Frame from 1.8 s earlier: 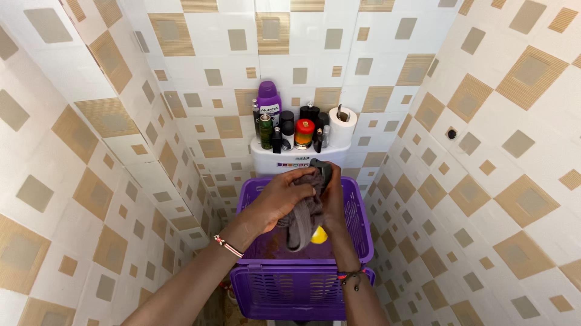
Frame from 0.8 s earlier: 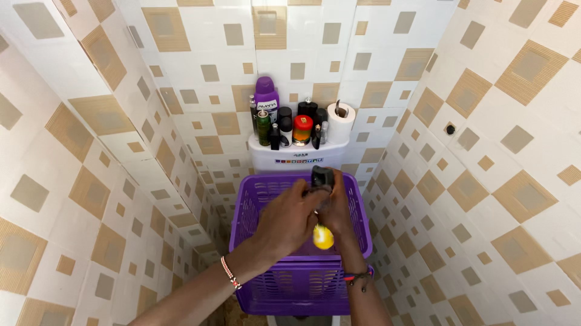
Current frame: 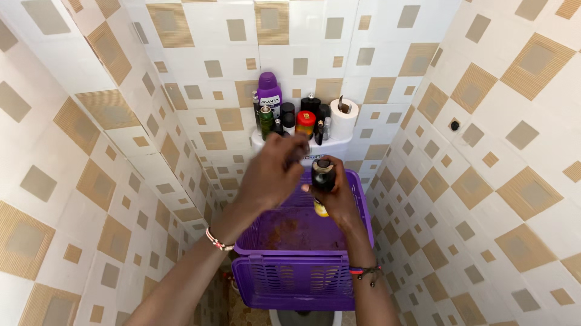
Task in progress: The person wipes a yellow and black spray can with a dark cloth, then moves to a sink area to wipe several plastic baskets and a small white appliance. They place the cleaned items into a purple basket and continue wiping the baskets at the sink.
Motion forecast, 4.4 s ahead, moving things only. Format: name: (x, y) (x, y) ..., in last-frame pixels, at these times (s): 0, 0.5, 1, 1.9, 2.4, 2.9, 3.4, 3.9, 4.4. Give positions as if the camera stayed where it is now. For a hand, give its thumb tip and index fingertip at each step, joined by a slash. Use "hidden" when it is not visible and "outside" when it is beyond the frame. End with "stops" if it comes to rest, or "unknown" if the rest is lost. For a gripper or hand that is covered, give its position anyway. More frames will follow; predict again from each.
yellow and black spray can: (322, 186) (324, 179) (326, 203) (328, 189) (328, 189) (313, 159) (311, 155) (296, 172) (293, 159)
dark grey cloth: (294, 152) (309, 166) (282, 167) (325, 174) (313, 193) (255, 175) (275, 180) (278, 167) (277, 130)
left hand: (297, 170)/(302, 145) (306, 191)/(319, 167) (281, 152)/(280, 127) (327, 196)/(329, 184) (315, 201)/(318, 183) (263, 176)/(257, 169) (277, 176)/(272, 169) (284, 166)/(282, 164) (287, 133)/(280, 128)
right hand: (306, 191)/(323, 165) (315, 183)/(320, 162) (331, 190)/(331, 164) (345, 154)/(332, 152) (344, 147)/(327, 160) (294, 158)/(294, 159) (287, 164)/(296, 160) (306, 165)/(292, 167) (304, 156)/(287, 159)

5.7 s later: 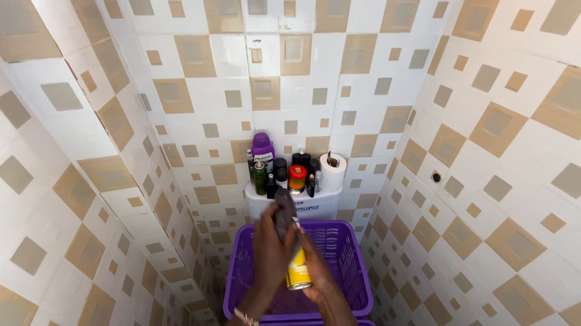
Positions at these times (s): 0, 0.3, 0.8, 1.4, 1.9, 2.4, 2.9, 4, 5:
yellow and black spray can: (295, 254) (300, 253) (299, 247) (300, 205) outside outside outside outside outside
dark grey cloth: (284, 220) (293, 215) (286, 223) (262, 230) (250, 37) outside outside outside outside
left hand: (296, 228)/(277, 207) (302, 221)/(286, 200) (299, 227)/(283, 219) (264, 210)/(266, 190) outside outside outside outside outside
right hand: (305, 235)/(290, 236) (311, 235)/(294, 239) (307, 237)/(291, 238) (298, 209)/(300, 199) outside outside outside outside outside

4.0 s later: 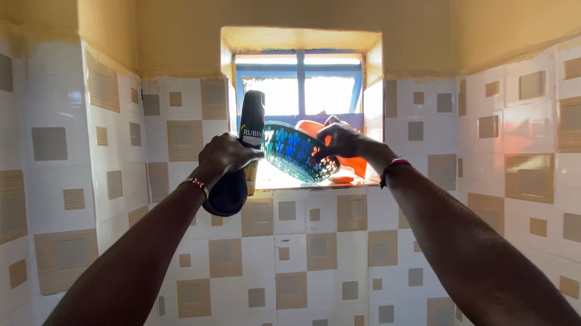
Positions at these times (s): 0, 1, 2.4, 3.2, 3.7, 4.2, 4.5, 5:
yellow and black spray can: (251, 140) (266, 145) (340, 116) (340, 116) hidden hidden hidden hidden
dark grey cloth: (225, 193) (260, 188) (167, 305) hidden hidden hidden hidden hidden
green perforated plastic basket: (298, 154) (312, 141) (281, 231) hidden hidden hidden hidden hidden
blue plastic soap dish: (290, 145) (303, 133) (265, 198) hidden hidden hidden hidden hidden
orange plastic caddy: (336, 145) (354, 131) (424, 183) hidden hidden hidden hidden hidden
left hand: (262, 159)/(243, 160) (278, 158)/(261, 161) (188, 173)/(202, 231) unknown
right hand: (313, 166)/(318, 153) (343, 155)/(349, 138) (334, 254)/(349, 217) unknown

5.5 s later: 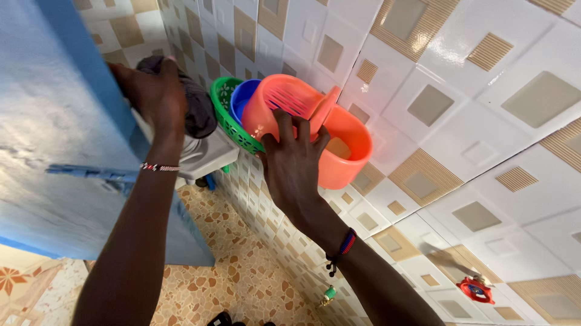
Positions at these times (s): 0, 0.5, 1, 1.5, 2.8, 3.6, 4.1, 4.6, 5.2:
dark grey cloth: (189, 101) (130, 148) (51, 190) (80, 198) (122, 135) (122, 142) (119, 147) (137, 164) (163, 146)
green perforated plastic basket: (234, 118) (167, 125) (80, 154) (103, 178) (166, 133) (167, 137) (156, 139) (174, 145) (176, 149)
blue plastic soap dish: (243, 101) (166, 103) (58, 129) (81, 153) (141, 109) (144, 115) (134, 118) (170, 132) (170, 132)
orange plastic caddy: (307, 131) (236, 116) (138, 122) (144, 151) (186, 103) (193, 137) stops
white shower heater with hose: (192, 148) (192, 148) (192, 148) (192, 148) (193, 148) (213, 132) (213, 133) (203, 116) (190, 98)
left hand: (168, 60)/(93, 51) (134, 87)/(124, 103) (28, 128)/(60, 149) (75, 160)/(79, 156) (115, 112)/(116, 105) (116, 117)/(118, 113) (110, 121)/(105, 120) (153, 136)/(151, 146) (167, 102)/(188, 134)
right hand: (261, 157)/(269, 145) (192, 146)/(200, 135) (103, 151)/(101, 146) (109, 174)/(108, 168) (201, 143)/(204, 149) (241, 125)/(235, 129) (247, 129)/(241, 133) (243, 115)/(237, 122) (218, 101)/(210, 108)

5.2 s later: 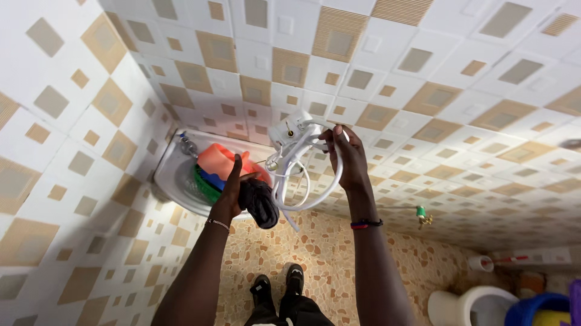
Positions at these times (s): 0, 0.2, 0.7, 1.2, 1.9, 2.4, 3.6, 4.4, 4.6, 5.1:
dark grey cloth: (259, 201) (270, 189) (327, 209) (446, 211) (427, 222) (507, 228) outside outside outside outside
white shower heater with hose: (295, 140) (314, 155) (374, 180) (524, 179) (472, 206) outside outside outside outside outside
left hand: (234, 157)/(261, 173) (253, 142)/(273, 153) (341, 160)/(360, 182) (490, 173)/(496, 170) (464, 200)/(454, 195) (576, 216)/(565, 212) outside outside outside outside
right hand: (340, 127)/(326, 138) (367, 142)/(359, 155) (476, 186)/(448, 198) (524, 214)/(502, 215) (518, 245)/(490, 232) outside outside outside outside outside

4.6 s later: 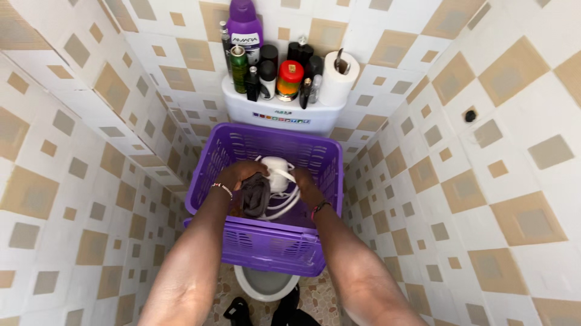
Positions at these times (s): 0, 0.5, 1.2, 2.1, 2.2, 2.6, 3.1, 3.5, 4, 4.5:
dark grey cloth: (254, 195) (202, 174) (205, 258) outside outside outside (141, 191) (192, 202) (187, 199) (194, 136)
white shower heater with hose: (276, 174) (285, 184) (285, 184) (285, 184) (285, 184) hidden hidden hidden hidden hidden
purple lidded plastic basket: (265, 197) (265, 197) (266, 195) (271, 257) (273, 264) (273, 207) (264, 198) (263, 188) (272, 185) (265, 190)
left hand: (266, 173)/(268, 172) (216, 147)/(224, 154) (216, 227)/(222, 228) outside outside outside (85, 144)/(91, 146) (210, 171)/(202, 174) (217, 180)/(207, 175) (170, 84)/(189, 100)
right hand: (293, 170)/(288, 174) (341, 161)/(335, 160) (323, 249)/(324, 242) (371, 266)/(363, 272) (378, 254)/(370, 260) (392, 195)/(393, 200) (384, 149)/(373, 152) (332, 161)/(331, 162) (325, 159)/(333, 150) (312, 146)/(329, 141)

